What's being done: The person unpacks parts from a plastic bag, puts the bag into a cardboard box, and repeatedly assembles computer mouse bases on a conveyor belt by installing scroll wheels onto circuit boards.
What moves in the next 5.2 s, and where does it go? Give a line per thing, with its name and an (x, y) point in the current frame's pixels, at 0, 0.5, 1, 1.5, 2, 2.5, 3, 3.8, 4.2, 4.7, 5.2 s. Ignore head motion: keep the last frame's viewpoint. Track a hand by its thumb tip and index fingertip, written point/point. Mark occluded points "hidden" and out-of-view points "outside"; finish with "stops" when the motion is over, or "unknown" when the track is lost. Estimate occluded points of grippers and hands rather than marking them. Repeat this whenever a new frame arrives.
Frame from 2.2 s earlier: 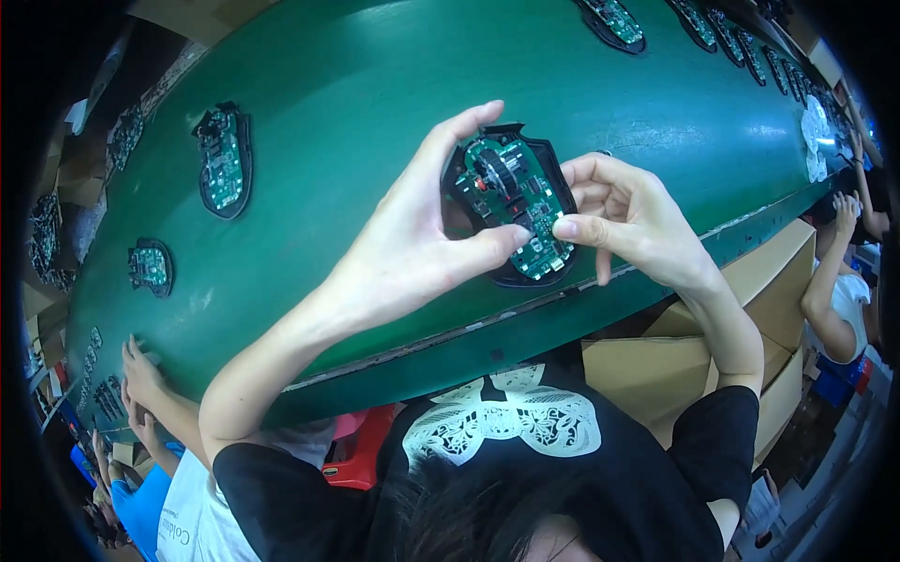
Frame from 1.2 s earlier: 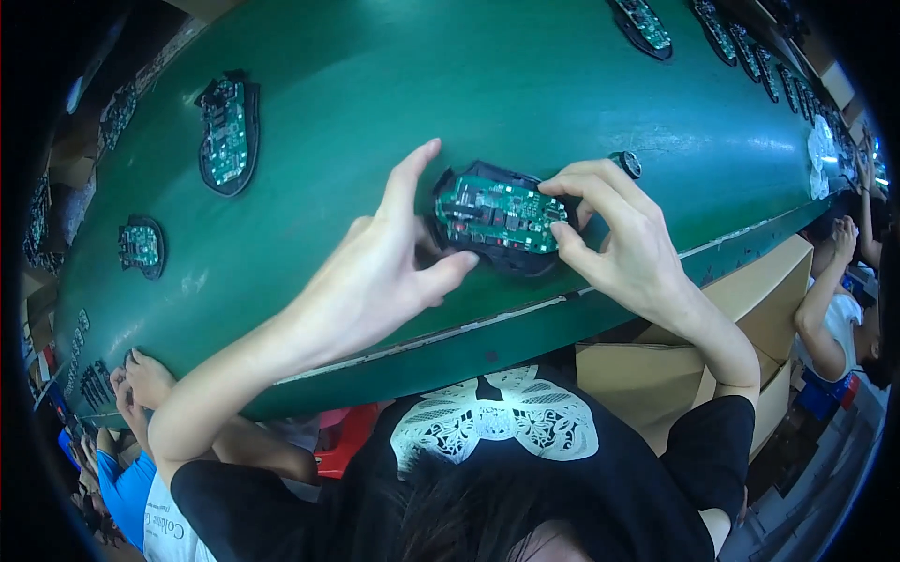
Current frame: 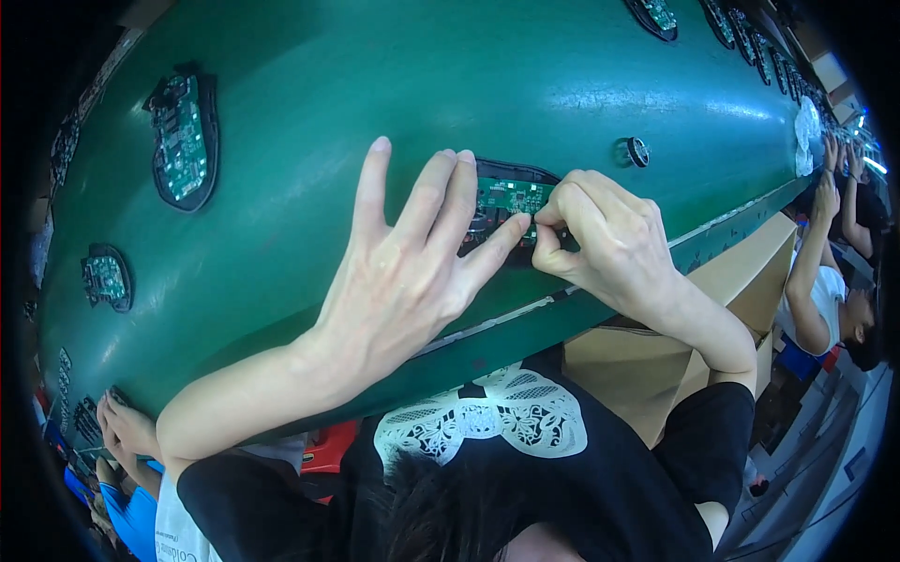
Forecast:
black mouse base with green circuit board: (499, 211) (522, 212) (530, 211) (558, 261) (601, 234) (590, 222) (569, 223) (573, 36) (577, 12) stops
black mouse base with green circuit board: (183, 140) (183, 140) (183, 140) (183, 140) (183, 140) (183, 140) (183, 140) (183, 140) (228, 88) (397, 151) (566, 270)
black scroll wheel: (633, 152) (633, 152) (633, 152) (633, 152) (633, 152) (633, 152) (633, 152) (633, 152) (633, 152) (711, 152) (720, 164)
left hand: (442, 254)/(517, 215) (447, 252)/(529, 217) (430, 269)/(500, 176) (471, 239)/(569, 167) (600, 287)/(562, 160) (603, 277)/(563, 158) (572, 259)/(542, 187) (193, 145)/(186, 57) (221, 148)/(211, 59) (383, 250)/(404, 149) (484, 151)/(553, 42)
right hand: (548, 218)/(565, 221) (577, 225)/(574, 204) (597, 211)/(595, 174) (572, 261)/(570, 243) (620, 257)/(595, 212) (606, 273)/(583, 203) (581, 263)/(564, 213) (600, 66)/(588, 46) (633, 25)/outside (677, 174)/(673, 133) (649, 96)/(650, 66)

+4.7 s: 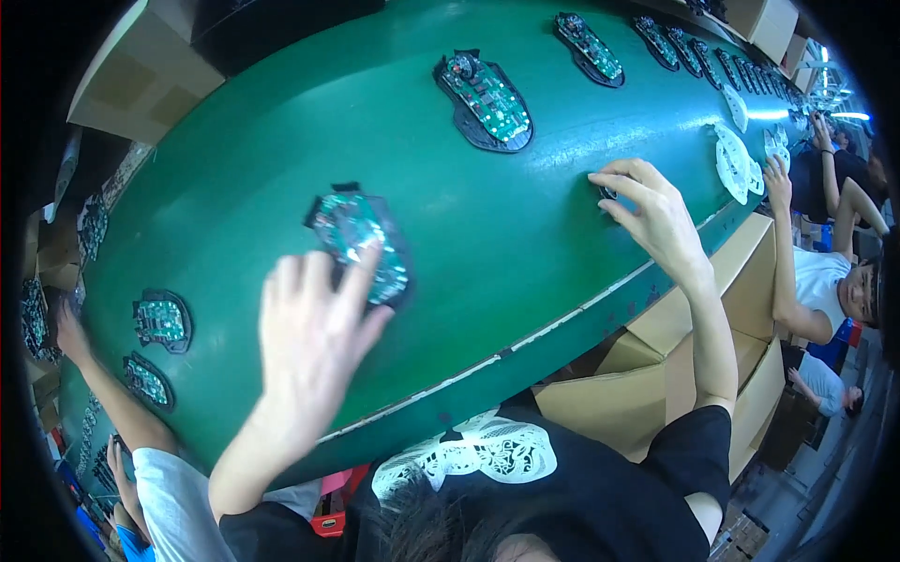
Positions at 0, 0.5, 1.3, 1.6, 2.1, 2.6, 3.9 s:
black mouse base with green circuit board: (485, 101) (485, 101) (472, 250) (474, 287) (479, 268) (452, 289) (461, 272)
black mouse base with green circuit board: (361, 250) (475, 317) stops
black scroll wheel: (607, 190) (618, 219) stops
left hand: (366, 319)/(367, 246) (420, 240)/(443, 155) (476, 258)/(465, 185) (472, 284)/(484, 219) (455, 282)/(485, 206) (471, 303)/(411, 181) (478, 332)/(435, 223)
right hand: (604, 210)/(591, 177) (559, 152)/(560, 123) (487, 276)/(487, 202) (499, 286)/(486, 255) (493, 280)/(483, 238) (504, 284)/(474, 280) (483, 301)/(468, 281)

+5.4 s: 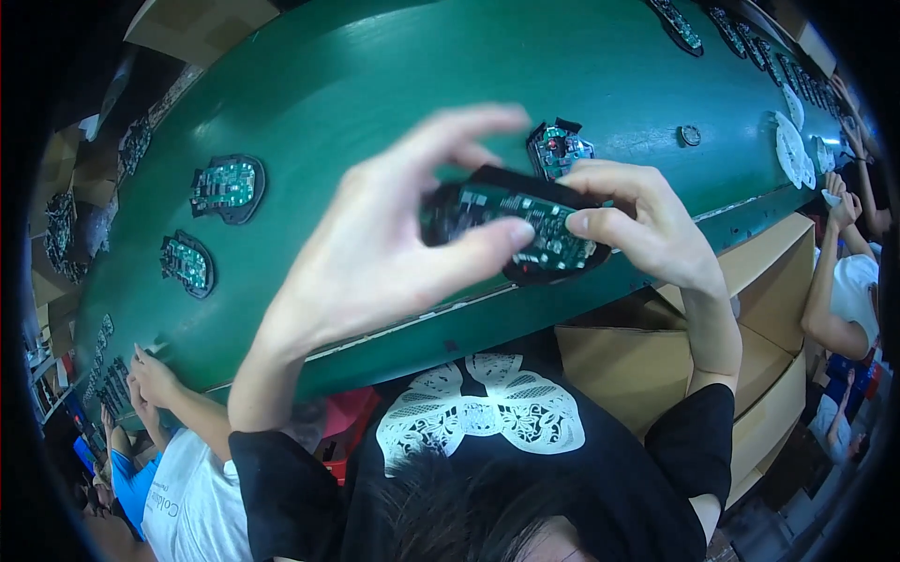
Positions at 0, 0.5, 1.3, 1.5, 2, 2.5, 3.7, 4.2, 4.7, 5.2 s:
black mouse base with green circuit board: (517, 225) (536, 253) (540, 195) (538, 191) (528, 236) (508, 236) (605, 24) stops
black mouse base with green circuit board: (562, 157) (562, 157) (562, 157) (562, 157) (562, 157) (562, 157) (530, 183) (523, 192) (526, 189) (532, 191)
black scroll wheel: (688, 135) (688, 135) (688, 135) (688, 135) (688, 135) (688, 135) (721, 141) (510, 156) (503, 151) (513, 150)
left hand: (501, 237)/(497, 131) (506, 236)/(511, 190) (518, 205)/(520, 160) (524, 198)/(518, 154) (488, 216)/(495, 179) (453, 158)/(459, 123) (529, 239)/(564, 185) (471, 232)/(519, 198) (497, 244)/(530, 196) (496, 258)/(534, 201)
right hand: (566, 222)/(536, 201) (570, 177)/(536, 205) (550, 195)/(553, 164) (548, 183)/(542, 155) (561, 170)/(520, 177) (554, 198)/(525, 184) (703, 138)/(705, 120) (523, 178)/(520, 146) (542, 181)/(514, 146) (562, 211)/(524, 160)

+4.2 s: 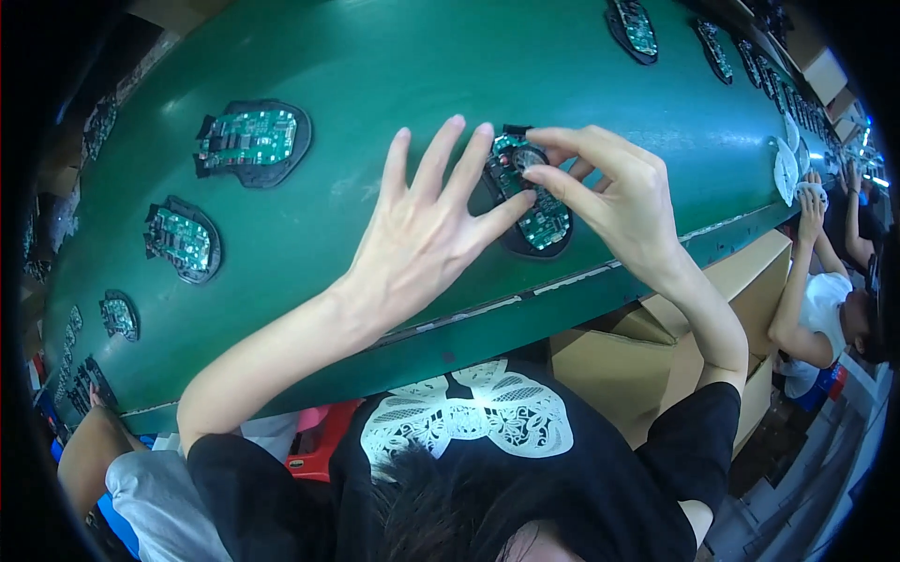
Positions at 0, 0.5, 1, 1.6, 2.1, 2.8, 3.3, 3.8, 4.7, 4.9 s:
black mouse base with green circuit board: (529, 194) (535, 196) (540, 198) (530, 214) (534, 219) (532, 208) (591, 57) (599, 38) (612, 7) (612, 7)
black mouse base with green circuit board: (255, 142) (255, 142) (255, 142) (255, 142) (255, 142) (255, 142) (308, 126) (392, 163) (387, 154) (387, 154)
black mouse base with green circuit board: (183, 239) (183, 239) (183, 239) (183, 239) (183, 239) (183, 239) (183, 239) (183, 239) (207, 214) (209, 212)
black scroll wheel: (529, 162) (519, 151) (527, 149) (504, 185) (509, 189) (512, 181) (586, 19) hidden hidden hidden
left hand: (464, 226)/(519, 196) (493, 243)/(533, 197) (489, 256)/(537, 202) (446, 255)/(531, 226) (404, 242)/(486, 167) (382, 230)/(446, 164) (311, 187)/(304, 94) (366, 245)/(391, 152) (228, 254)/(207, 219) (228, 252)/(205, 217)
right hand: (530, 178)/(531, 143) (548, 183)/(526, 145) (565, 216)/(535, 162) (600, 219)/(591, 195) (591, 235)/(587, 203) (571, 254)/(581, 229) (589, 115)/(595, 71) unknown

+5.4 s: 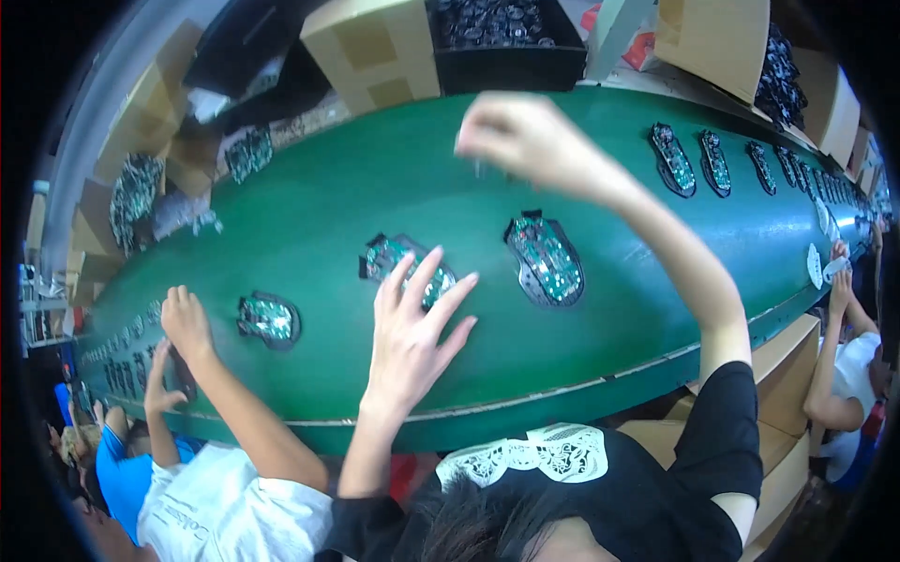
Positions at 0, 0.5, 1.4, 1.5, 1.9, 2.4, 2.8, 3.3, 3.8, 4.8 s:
black mouse base with green circuit board: (544, 259) (544, 259) (574, 266) (584, 287) (602, 307) (610, 303) stops
black mouse base with green circuit board: (408, 271) (384, 270) stops
black scroll wheel: hidden (496, 248) (629, 231) (623, 249) (610, 276) (613, 267) (618, 267) (625, 271) (600, 285) (602, 284)
left hand: (458, 317)/(464, 277) (402, 297)/(412, 255) (556, 291)/(575, 249) (564, 316)/(592, 278) (554, 347)/(597, 312) (566, 351)/(610, 309) (573, 348)/(615, 311) (574, 344)/(616, 307) (547, 343)/(601, 318) (567, 333)/(612, 309)
right hand: (464, 142)/(470, 138) (499, 249)/(484, 223) (632, 248)/(628, 216) (631, 268)/(625, 232) (615, 302)/(604, 263) (618, 293)/(613, 258) (627, 288)/(618, 260) (640, 301)/(625, 261) (631, 336)/(636, 325) (619, 360)/(626, 335)

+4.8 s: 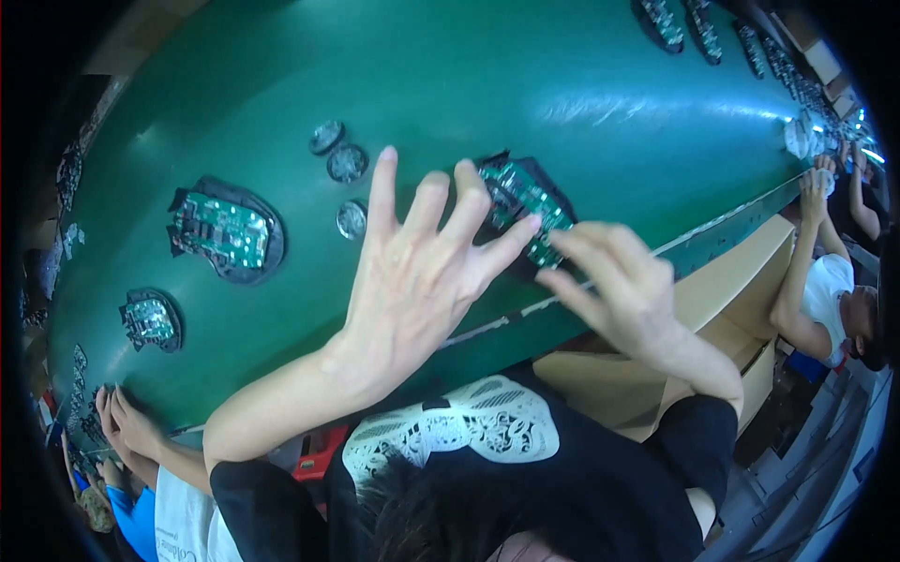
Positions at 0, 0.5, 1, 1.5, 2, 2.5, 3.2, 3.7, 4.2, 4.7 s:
black mouse base with green circuit board: (526, 211) (578, 6) outside stops
black mouse base with green circuit board: (226, 229) (226, 229) (239, 215) (392, 204) (406, 202) (416, 195) (433, 191) (427, 193) (422, 212) (423, 207)
black scroll wheel: (496, 185) outside outside outside outside outside hidden hidden hidden hidden
black scroll wheel: (326, 136) (326, 136) (361, 117) (480, 101) (387, 153) (413, 157) (418, 153) (413, 149) (394, 200) (396, 199)
left hand: (465, 251)/(526, 211) (247, 239)/(209, 138) (260, 263)/(213, 176) (393, 270)/(397, 160) (365, 286)/(392, 202) (363, 257)/(402, 196) (367, 259)/(413, 197) (376, 254)/(405, 201) (352, 289)/(417, 212) (353, 284)/(421, 210)
right hand: (545, 276)/(551, 246) (577, 59)/(583, 30) (383, 143)/(329, 149) (481, 110)/(425, 88) (406, 176)/(364, 157) (411, 176)/(368, 134) (416, 149)/(375, 117) (444, 172)/(397, 114) (535, 205)/(512, 173) (472, 246)/(476, 232)

